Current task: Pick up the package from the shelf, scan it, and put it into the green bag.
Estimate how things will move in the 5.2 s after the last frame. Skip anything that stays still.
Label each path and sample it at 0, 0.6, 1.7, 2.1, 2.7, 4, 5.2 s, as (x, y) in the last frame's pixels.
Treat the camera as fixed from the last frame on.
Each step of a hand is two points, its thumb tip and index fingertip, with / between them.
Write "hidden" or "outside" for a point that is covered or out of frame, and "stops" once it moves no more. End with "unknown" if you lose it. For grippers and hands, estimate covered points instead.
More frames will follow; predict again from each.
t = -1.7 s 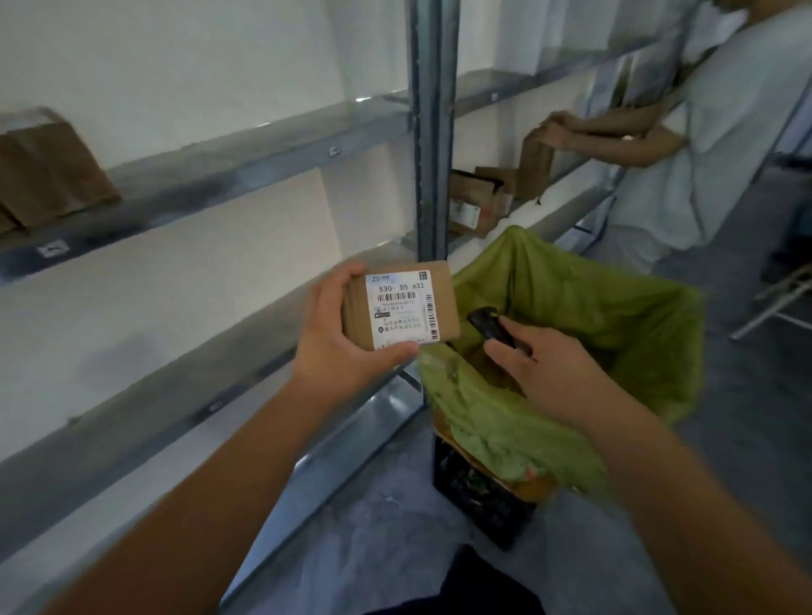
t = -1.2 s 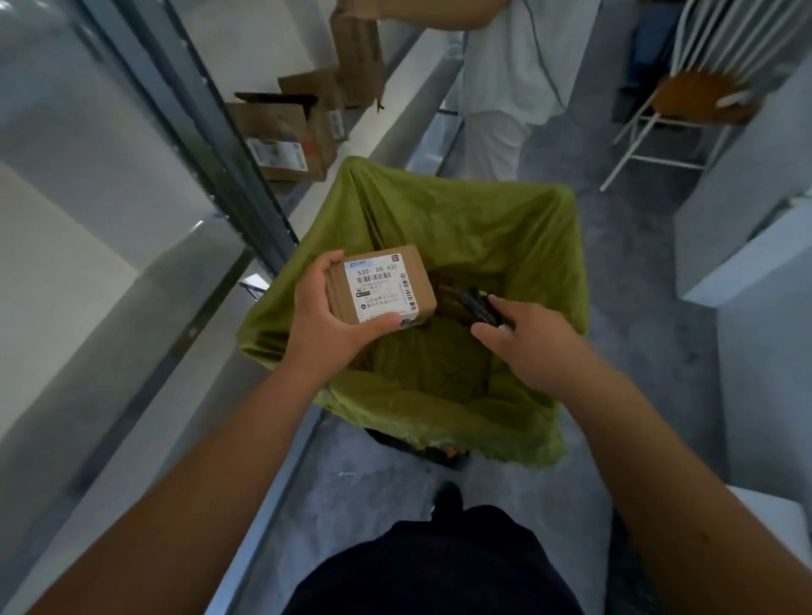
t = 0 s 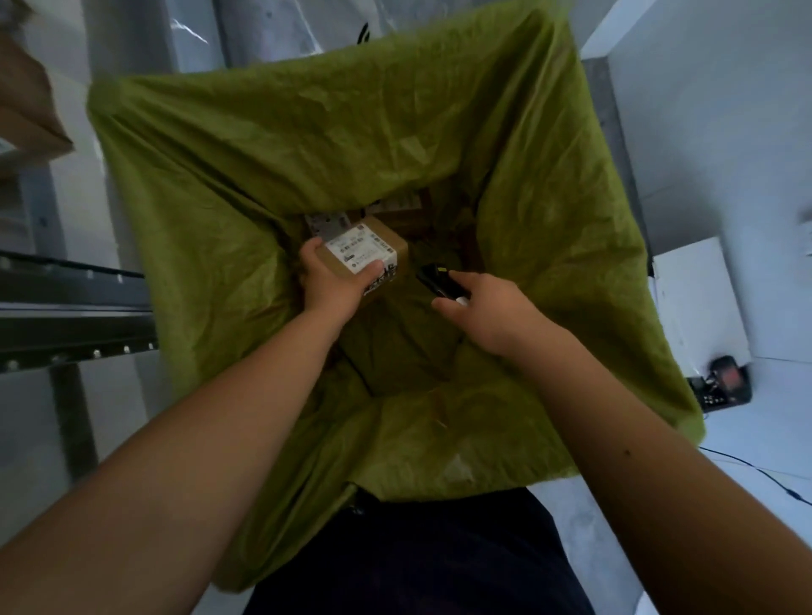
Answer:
black handheld barcode scanner: (440, 281) (453, 276) (455, 277) (444, 283) (427, 296) hidden hidden
small cardboard box with handwriting on its label: (363, 252) (372, 215) (406, 206) (410, 209) (410, 209) hidden hidden
left hand: (379, 265)/(317, 241) (393, 230)/(336, 213) (400, 220)/(367, 206) (389, 282)/(364, 238) (382, 343)/(321, 288) unknown
right hand: (435, 295)/(456, 263) (447, 291)/(465, 260) (447, 292)/(467, 263) (438, 303)/(459, 262) (431, 320)/(422, 250) unknown

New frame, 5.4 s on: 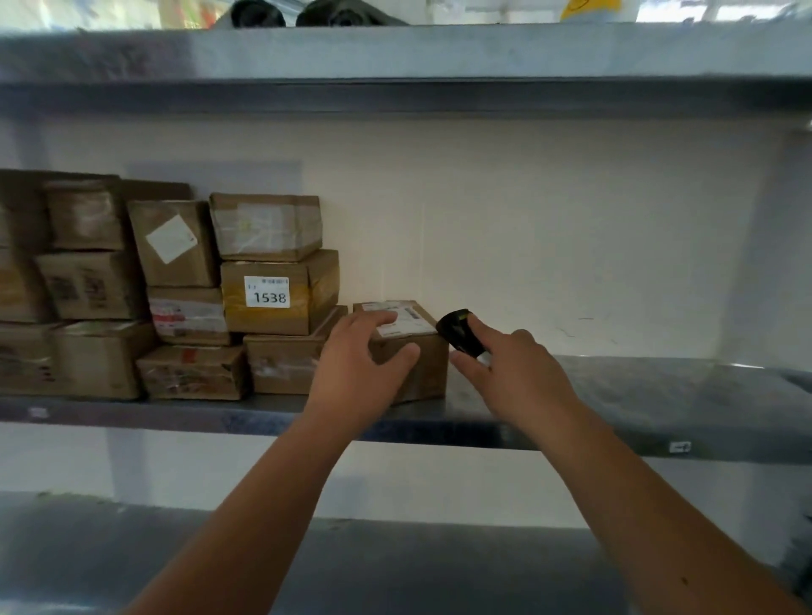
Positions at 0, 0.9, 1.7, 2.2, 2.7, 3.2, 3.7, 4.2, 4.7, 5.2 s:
black handheld barcode scanner: (461, 332) (499, 361) (494, 542) outside outside outside outside outside outside outside
cardboard box with red-marked white label: (403, 347) (426, 334) (437, 358) (443, 362) stops
left hand: (411, 345)/(394, 312) (447, 360)/(385, 278) (438, 443)/(400, 317) (446, 454)/(410, 328) (448, 458)/(418, 325) (455, 458)/(422, 326) (461, 461)/(427, 332) (461, 464)/(425, 338) (463, 465)/(422, 337) (462, 462)/(424, 326)
right hand: (453, 348)/(469, 311) (489, 374)/(508, 336) (479, 568)/(512, 501) outside/(548, 565) outside/(571, 609) outside outside outside outside outside

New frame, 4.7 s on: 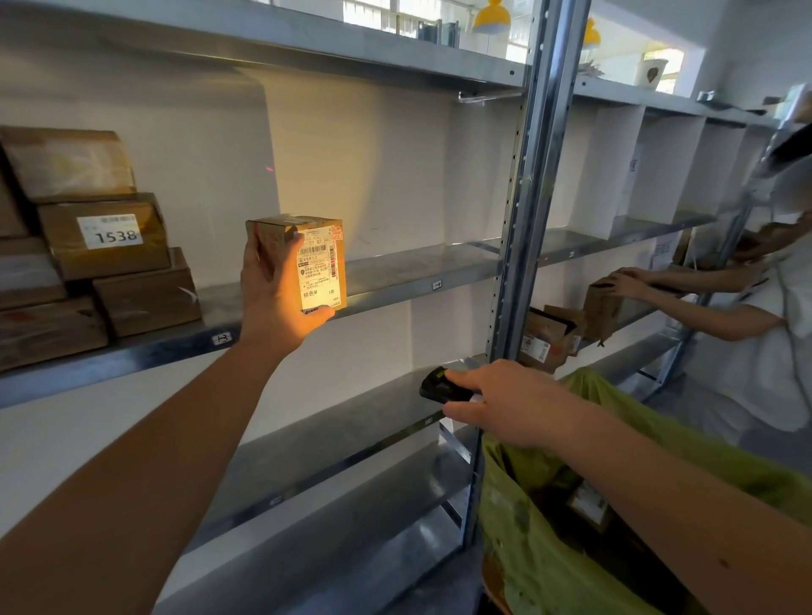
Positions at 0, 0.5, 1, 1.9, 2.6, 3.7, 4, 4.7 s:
black handheld barcode scanner: (444, 385) (445, 387) (460, 382) (649, 428) (651, 529) (631, 576) (629, 574) (635, 562)
cardboard box with red-marked white label: (302, 264) (301, 264) (357, 280) (603, 361) (578, 506) (563, 598) (560, 608) (570, 583)
left hand: (337, 314)/(291, 235) (335, 315)/(290, 228) (377, 332)/(347, 241) (605, 410)/(591, 331) (578, 536)/(567, 484) (542, 587)/(565, 593) (540, 590)/(559, 606) (566, 550)/(560, 542)
right hand: (445, 399)/(438, 368) (445, 400)/(441, 366) (457, 394)/(456, 360) (645, 430)/(649, 417) (645, 524)/(661, 531) (623, 566)/(644, 587) (623, 564)/(643, 584) (626, 559)/(650, 570)

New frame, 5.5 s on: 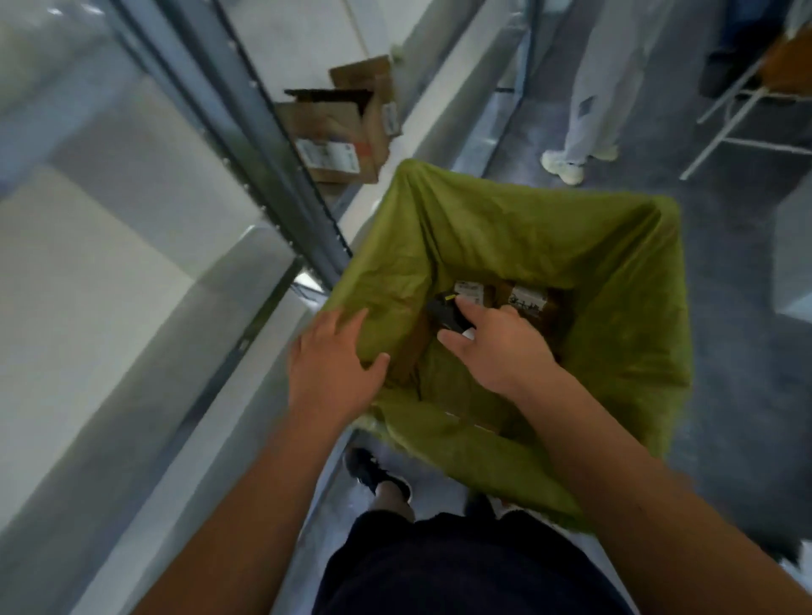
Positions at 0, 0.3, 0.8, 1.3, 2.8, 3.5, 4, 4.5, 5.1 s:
black handheld barcode scanner: (450, 313) (264, 349) outside hidden hidden hidden hidden hidden hidden
left hand: (387, 353)/(361, 307) (186, 438)/(120, 398) outside unknown
right hand: (440, 326)/(459, 290) (262, 374)/(270, 320) outside unknown

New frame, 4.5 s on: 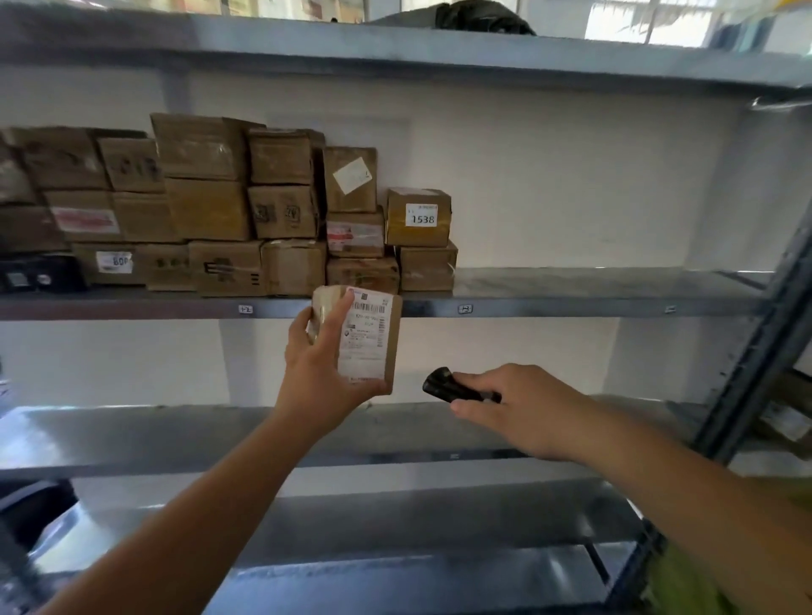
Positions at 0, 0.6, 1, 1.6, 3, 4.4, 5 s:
black handheld barcode scanner: (452, 387) (450, 438) (484, 466) (647, 552) outside outside outside
cardboard box with clear-taped end: (359, 337) (340, 355) (387, 420) (582, 497) outside outside outside
left hand: (395, 387)/(347, 290) (375, 399)/(330, 309) (421, 470)/(370, 375) (606, 553)/(555, 445) outside outside outside
right hand: (451, 400)/(445, 368) (452, 453)/(444, 433) (480, 479)/(475, 456) (639, 555)/(634, 542) outside outside outside

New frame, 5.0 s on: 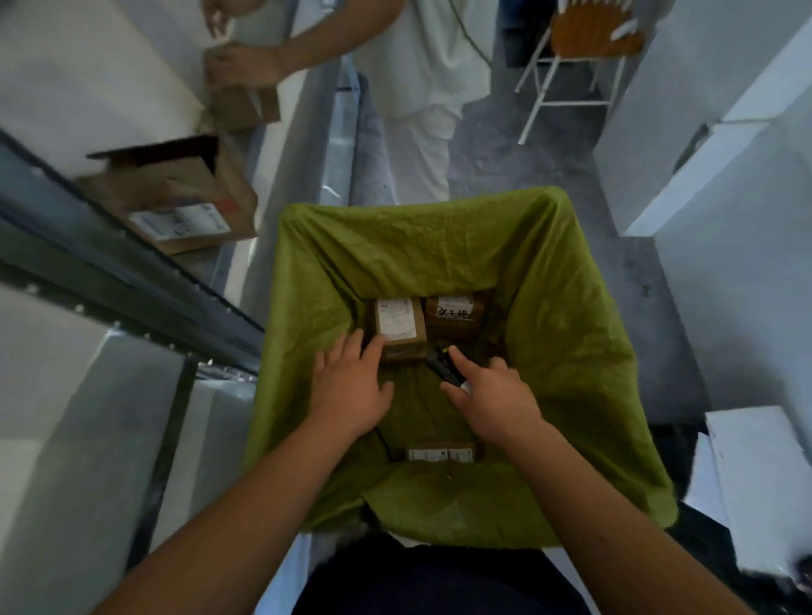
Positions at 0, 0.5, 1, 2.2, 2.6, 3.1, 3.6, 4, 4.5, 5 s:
black handheld barcode scanner: (445, 366) (346, 419) outside hidden hidden hidden hidden hidden hidden hidden
left hand: (394, 374)/(377, 324) (316, 493)/(240, 452) outside unknown
right hand: (443, 377)/(455, 338) (352, 443)/(339, 382) outside unknown

